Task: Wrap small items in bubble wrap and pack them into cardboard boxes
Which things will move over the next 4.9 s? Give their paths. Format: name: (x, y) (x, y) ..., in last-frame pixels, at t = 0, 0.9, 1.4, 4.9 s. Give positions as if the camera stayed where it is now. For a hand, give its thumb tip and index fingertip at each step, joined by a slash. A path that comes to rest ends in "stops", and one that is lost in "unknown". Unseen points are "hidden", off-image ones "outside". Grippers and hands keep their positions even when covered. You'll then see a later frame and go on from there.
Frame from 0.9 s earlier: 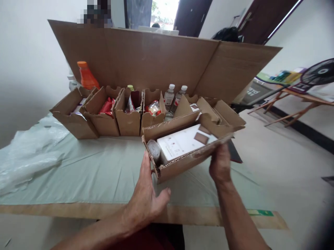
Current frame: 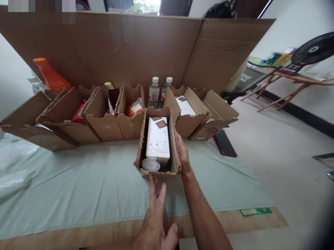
cardboard box with white carton and can: (158, 144) (156, 106) stops
left hand: (168, 221)/(162, 185) (177, 163)/(177, 147) (170, 218)/(174, 206) (4, 188)/(16, 183)
right hand: (177, 141)/(171, 128) (158, 149)/(159, 145) (157, 149)/(155, 144) unknown

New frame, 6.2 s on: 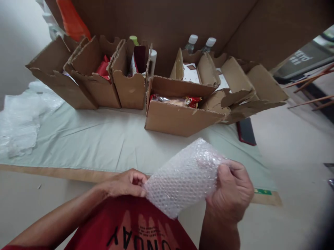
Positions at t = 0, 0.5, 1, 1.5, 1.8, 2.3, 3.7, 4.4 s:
bubble wrap sheet: (184, 177) (161, 155) (157, 157) (160, 161) (140, 160) (140, 156) (138, 149) (142, 151)
left hand: (147, 193)/(145, 191) (133, 145)/(138, 139) (144, 166)/(149, 152) (137, 152)/(138, 151) (126, 136)/(127, 125) (138, 169)/(142, 153) (129, 155)/(133, 148) (129, 153)/(127, 146)
right hand: (219, 164)/(217, 164) (189, 161)/(194, 158) (177, 161)/(180, 148) (181, 150)/(181, 152) (163, 173)/(161, 157) (157, 168)/(151, 165) (146, 160)/(144, 154) (151, 153)/(148, 150)

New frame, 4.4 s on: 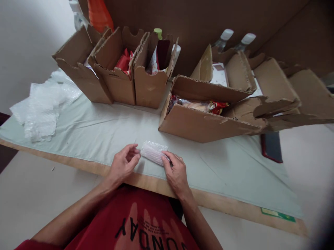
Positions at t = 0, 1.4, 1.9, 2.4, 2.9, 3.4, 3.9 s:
cardboard box with bag of biscuits: (206, 112) (206, 112) (206, 112) (206, 112) (209, 115) (193, 95) (160, 115)
bubble wrap sheet: (154, 153) (262, 103) (212, 128) (218, 126) (213, 128) (207, 130) (198, 133)
left hand: (141, 153)/(139, 145) (164, 152)/(167, 150) (162, 158)/(167, 152) (165, 156)/(169, 152) (186, 124)/(173, 107) (159, 118)/(141, 104) (126, 141)/(121, 122)
right hand: (164, 156)/(160, 152) (282, 97)/(272, 97) (218, 125)/(220, 132) (224, 123)/(214, 124) (226, 138)/(228, 127) (257, 138)/(236, 116) (200, 157)/(197, 139)

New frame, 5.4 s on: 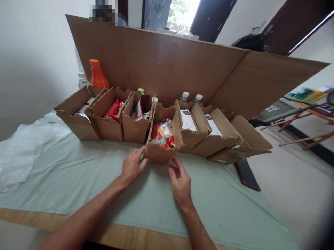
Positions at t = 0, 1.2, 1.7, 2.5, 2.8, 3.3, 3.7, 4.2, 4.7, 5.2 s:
cardboard box with bag of biscuits: (164, 135) (165, 114) stops
cardboard box with red and white pouch: (138, 118) (139, 118) (142, 157) (176, 150) (175, 152) stops
bubble wrap sheet: (18, 168) (18, 168) (18, 168) (18, 168) (18, 168) (18, 168) (2, 169) (122, 197) (148, 200) (145, 198)
left hand: (144, 160)/(144, 148) (124, 175)/(128, 172) (100, 183)/(100, 171) (146, 168)/(147, 153) (139, 210)/(145, 190) (41, 171)/(45, 163) (8, 171)/(8, 175) (132, 237)/(136, 232) (118, 197)/(124, 183) (128, 199)/(139, 183)
right hand: (170, 168)/(171, 159) (143, 128)/(142, 115) (167, 183)/(161, 183) (183, 172)/(187, 169) (175, 186)/(185, 174) unknown

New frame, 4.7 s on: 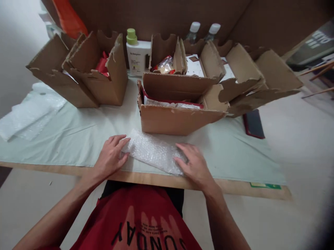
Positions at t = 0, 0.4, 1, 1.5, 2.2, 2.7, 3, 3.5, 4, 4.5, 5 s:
bubble wrap sheet: (154, 151) (152, 151) (160, 157) (159, 161) (156, 159) (155, 158) (155, 159) (154, 160) (156, 161) (158, 164) (126, 144)
left hand: (126, 151)/(130, 141) (136, 152)/(144, 140) (132, 165)/(129, 165) (133, 161)/(129, 162) (128, 157)/(125, 158) (155, 167)/(164, 160) (156, 169)/(164, 159) (148, 171)/(145, 151) (139, 176)/(142, 164) (126, 160)/(133, 158) (117, 121)/(121, 113)
right hand: (176, 155)/(175, 145) (162, 155)/(162, 151) (186, 172)/(184, 174) (187, 164)/(185, 164) (182, 159)/(187, 155) (180, 160)/(186, 155) (173, 160)/(175, 151) (163, 168)/(169, 151) (187, 178)/(175, 168) (187, 166)/(181, 165) (140, 163)/(141, 145)

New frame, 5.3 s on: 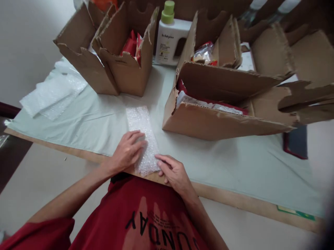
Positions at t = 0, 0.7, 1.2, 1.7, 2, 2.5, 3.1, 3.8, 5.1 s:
bubble wrap sheet: (142, 139) (143, 138) (141, 134) (141, 133) (140, 133) (143, 134) (146, 137) (148, 137) (183, 165)
left hand: (141, 143)/(147, 140) (141, 150)/(147, 146) (140, 150)/(147, 145) (136, 148)/(139, 140) (135, 148)/(140, 140) (136, 152)/(140, 147) (138, 155)/(141, 147) (140, 146)/(145, 142) (151, 151)/(155, 140)
right hand: (158, 161)/(153, 154) (162, 161)/(152, 159) (154, 153)/(149, 154) (151, 148)/(150, 139) (156, 160)/(147, 155) (149, 151)/(144, 148) (150, 154)/(144, 150) (153, 150)/(151, 143) (198, 164)/(192, 158)

